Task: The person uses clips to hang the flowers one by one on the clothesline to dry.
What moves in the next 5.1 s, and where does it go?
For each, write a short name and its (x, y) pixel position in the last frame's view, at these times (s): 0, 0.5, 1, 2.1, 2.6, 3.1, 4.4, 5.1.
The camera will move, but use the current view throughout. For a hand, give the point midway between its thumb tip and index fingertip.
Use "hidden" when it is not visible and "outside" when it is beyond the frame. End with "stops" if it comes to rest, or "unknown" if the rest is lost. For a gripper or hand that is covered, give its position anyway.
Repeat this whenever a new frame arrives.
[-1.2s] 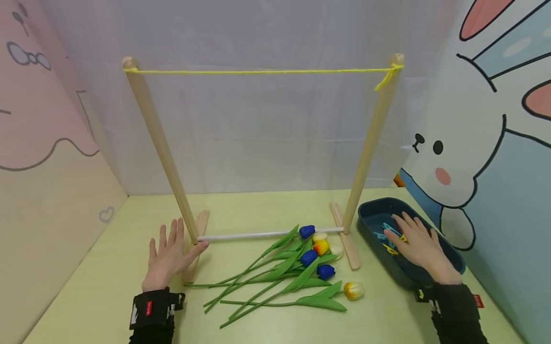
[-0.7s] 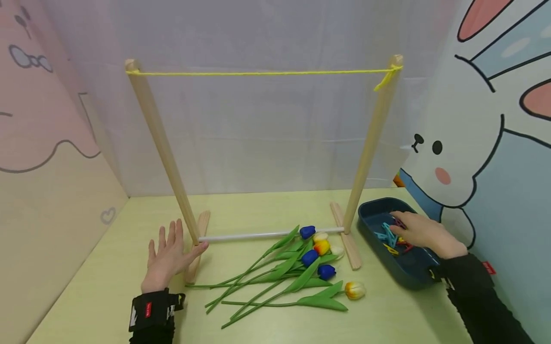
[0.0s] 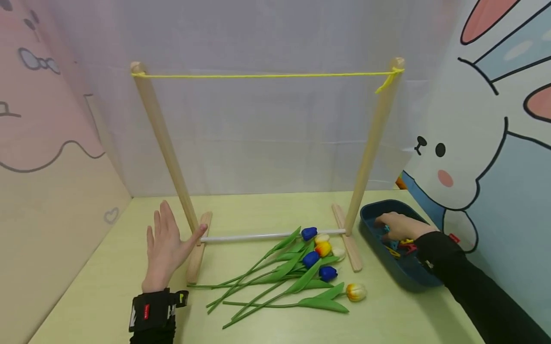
blue tulip: (268, 255) (268, 255) (268, 255) (268, 255) (268, 255) (267, 255) (261, 241) (251, 222)
light blue clip: (387, 229) hidden hidden (363, 203) stops
left hand: (184, 214) (177, 207) (181, 208) (258, 228) (262, 263) (264, 265) (256, 254) (237, 224)
right hand: (377, 235) (376, 235) (375, 234) (358, 205) (356, 202) (361, 201) stops

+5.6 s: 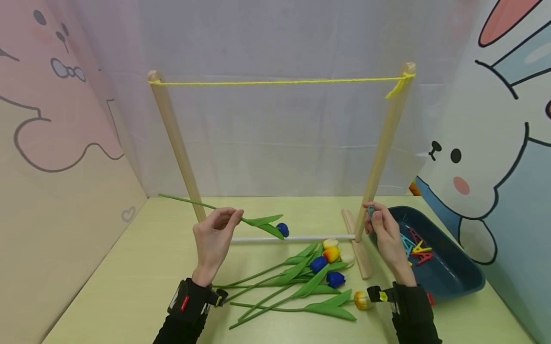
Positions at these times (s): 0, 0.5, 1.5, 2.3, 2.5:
blue tulip: (238, 217) (227, 205) (205, 172) (203, 161) (202, 159)
light blue clip: (371, 211) (361, 212) (323, 182) (278, 129) (267, 117)
left hand: (237, 216) (225, 200) (212, 174) (209, 161) (209, 158)
right hand: (368, 210) (357, 211) (320, 178) (279, 127) (267, 114)

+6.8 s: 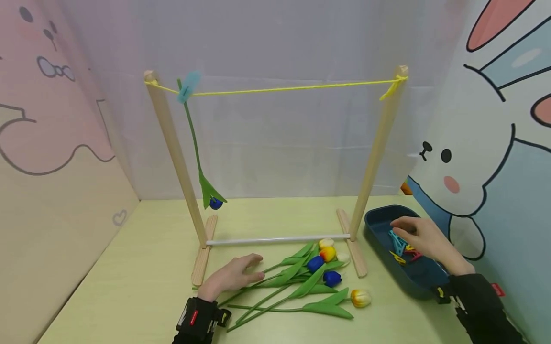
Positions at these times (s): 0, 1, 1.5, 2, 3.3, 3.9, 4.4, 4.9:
yellow clip: (397, 257) (397, 257) (397, 256) (398, 256) (355, 227) (350, 229) stops
left hand: (263, 267) (264, 267) (264, 267) (263, 267) (264, 275) (263, 278) stops
right hand: (391, 231) (391, 256) unknown

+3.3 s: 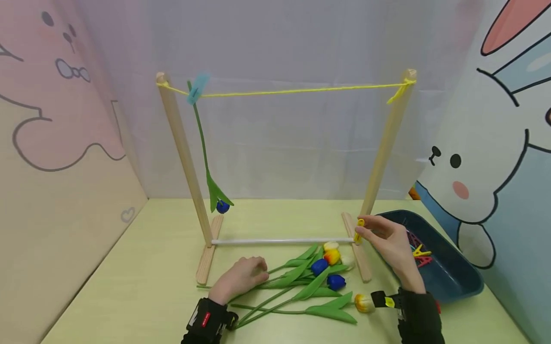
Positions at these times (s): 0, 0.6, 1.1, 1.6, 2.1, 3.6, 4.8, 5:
pale yellow tulip: (282, 268) (282, 268) (282, 268) (281, 267) (279, 264) (261, 232) (258, 226) (256, 225)
left hand: (267, 275) (266, 279) (263, 280) (263, 278) (262, 271) (242, 242) (235, 228) (233, 227)

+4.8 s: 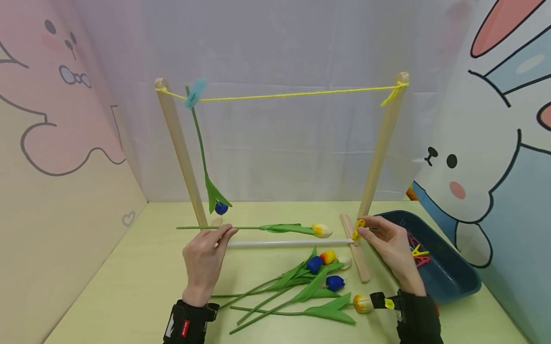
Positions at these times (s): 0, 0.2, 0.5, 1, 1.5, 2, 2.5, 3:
pale yellow tulip: (257, 227) (255, 226) (255, 226) (250, 234) (249, 232) (236, 211) (238, 176) (233, 161)
yellow clip: (358, 229) (358, 229) (359, 229) (359, 229) (357, 228) (351, 210) (329, 161) (285, 109)
left hand: (234, 229) (232, 228) (231, 228) (224, 229) (224, 223) (217, 200) (228, 163) (229, 145)
right hand: (359, 224) (359, 225) (359, 225) (359, 225) (358, 225) (353, 207) (332, 159) (287, 98)

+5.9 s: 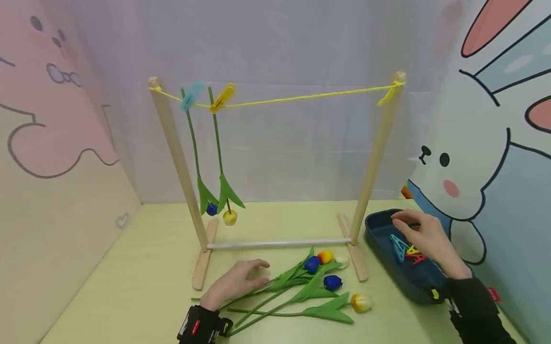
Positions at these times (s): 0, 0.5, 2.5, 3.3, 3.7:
right hand: (390, 221) (403, 231) (394, 255) (393, 249) (384, 223)

